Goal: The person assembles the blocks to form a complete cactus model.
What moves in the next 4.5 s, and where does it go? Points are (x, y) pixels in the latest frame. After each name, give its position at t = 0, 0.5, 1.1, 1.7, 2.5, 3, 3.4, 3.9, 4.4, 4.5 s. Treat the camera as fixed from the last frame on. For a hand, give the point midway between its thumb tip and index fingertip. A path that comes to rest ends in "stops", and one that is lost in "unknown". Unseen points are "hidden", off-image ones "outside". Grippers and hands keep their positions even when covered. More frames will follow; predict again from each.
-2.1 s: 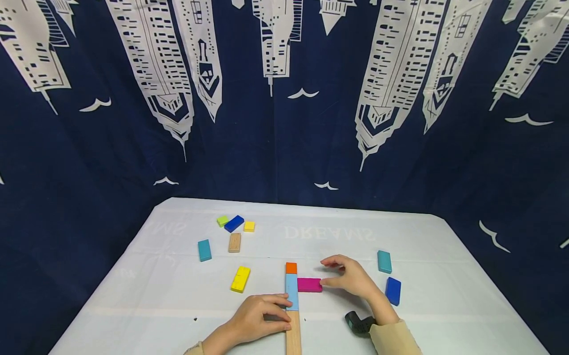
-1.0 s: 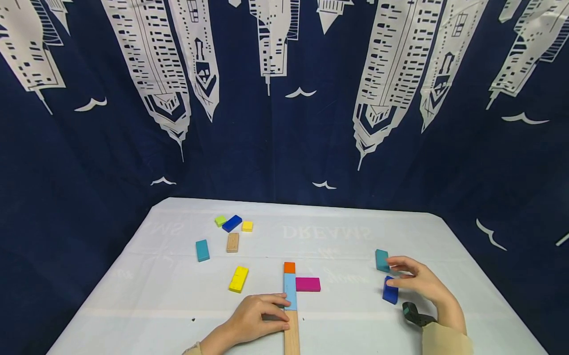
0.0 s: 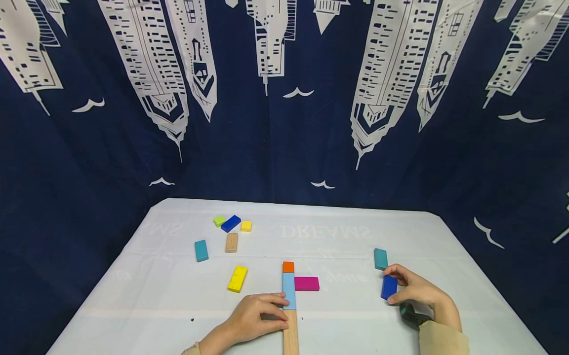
dark blue rectangular block: (389, 288) (388, 286) (379, 274) (347, 261) (325, 263) (318, 263) (318, 264) (313, 265) (312, 266) hidden
right hand: (392, 286) (390, 285) (382, 272) (350, 260) (326, 262) (322, 261) (325, 262) (321, 263) (320, 264) unknown

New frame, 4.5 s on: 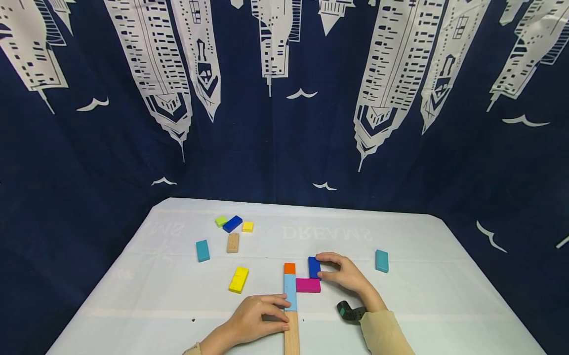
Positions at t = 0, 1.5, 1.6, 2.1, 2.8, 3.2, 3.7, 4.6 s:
teal rectangular block: (381, 260) (381, 260) (381, 260) (381, 260) (381, 260) (381, 260) (383, 259) (369, 257)

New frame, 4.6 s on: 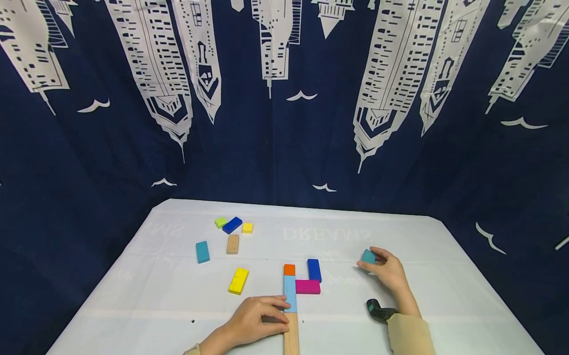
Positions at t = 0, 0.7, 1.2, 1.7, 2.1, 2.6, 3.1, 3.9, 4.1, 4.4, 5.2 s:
teal rectangular block: (368, 258) (337, 249) (324, 244) (318, 246) (316, 248) (313, 248) stops
right hand: (371, 254) (339, 246) (325, 242) (320, 244) (320, 245) (318, 246) (316, 247) (316, 246) (316, 246) (316, 247) (323, 249)

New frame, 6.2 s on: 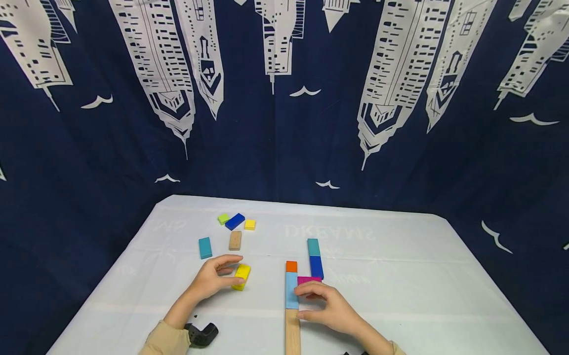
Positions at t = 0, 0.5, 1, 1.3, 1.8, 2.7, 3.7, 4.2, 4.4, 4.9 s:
long yellow block: (241, 277) (241, 277) (241, 276) (241, 276) (244, 267) (281, 247) (290, 249) stops
left hand: (249, 269) (247, 275) (247, 276) (247, 275) (250, 266) (285, 246) (295, 246) stops
right hand: (302, 304) (302, 318) stops

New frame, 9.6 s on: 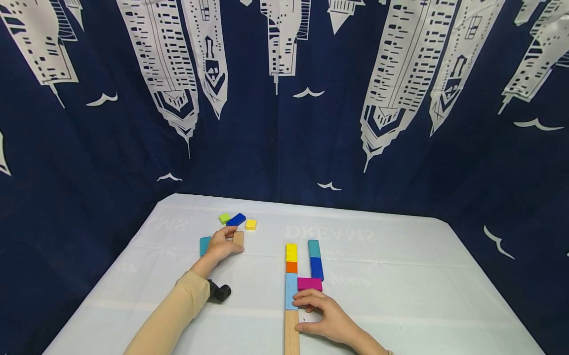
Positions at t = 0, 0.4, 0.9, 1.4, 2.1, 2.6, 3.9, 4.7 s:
short natural wood block: (238, 240) (238, 238) (244, 235) (262, 232) (288, 232) (289, 233) stops
left hand: (246, 237) (245, 236) (252, 233) (270, 231) (296, 230) stops

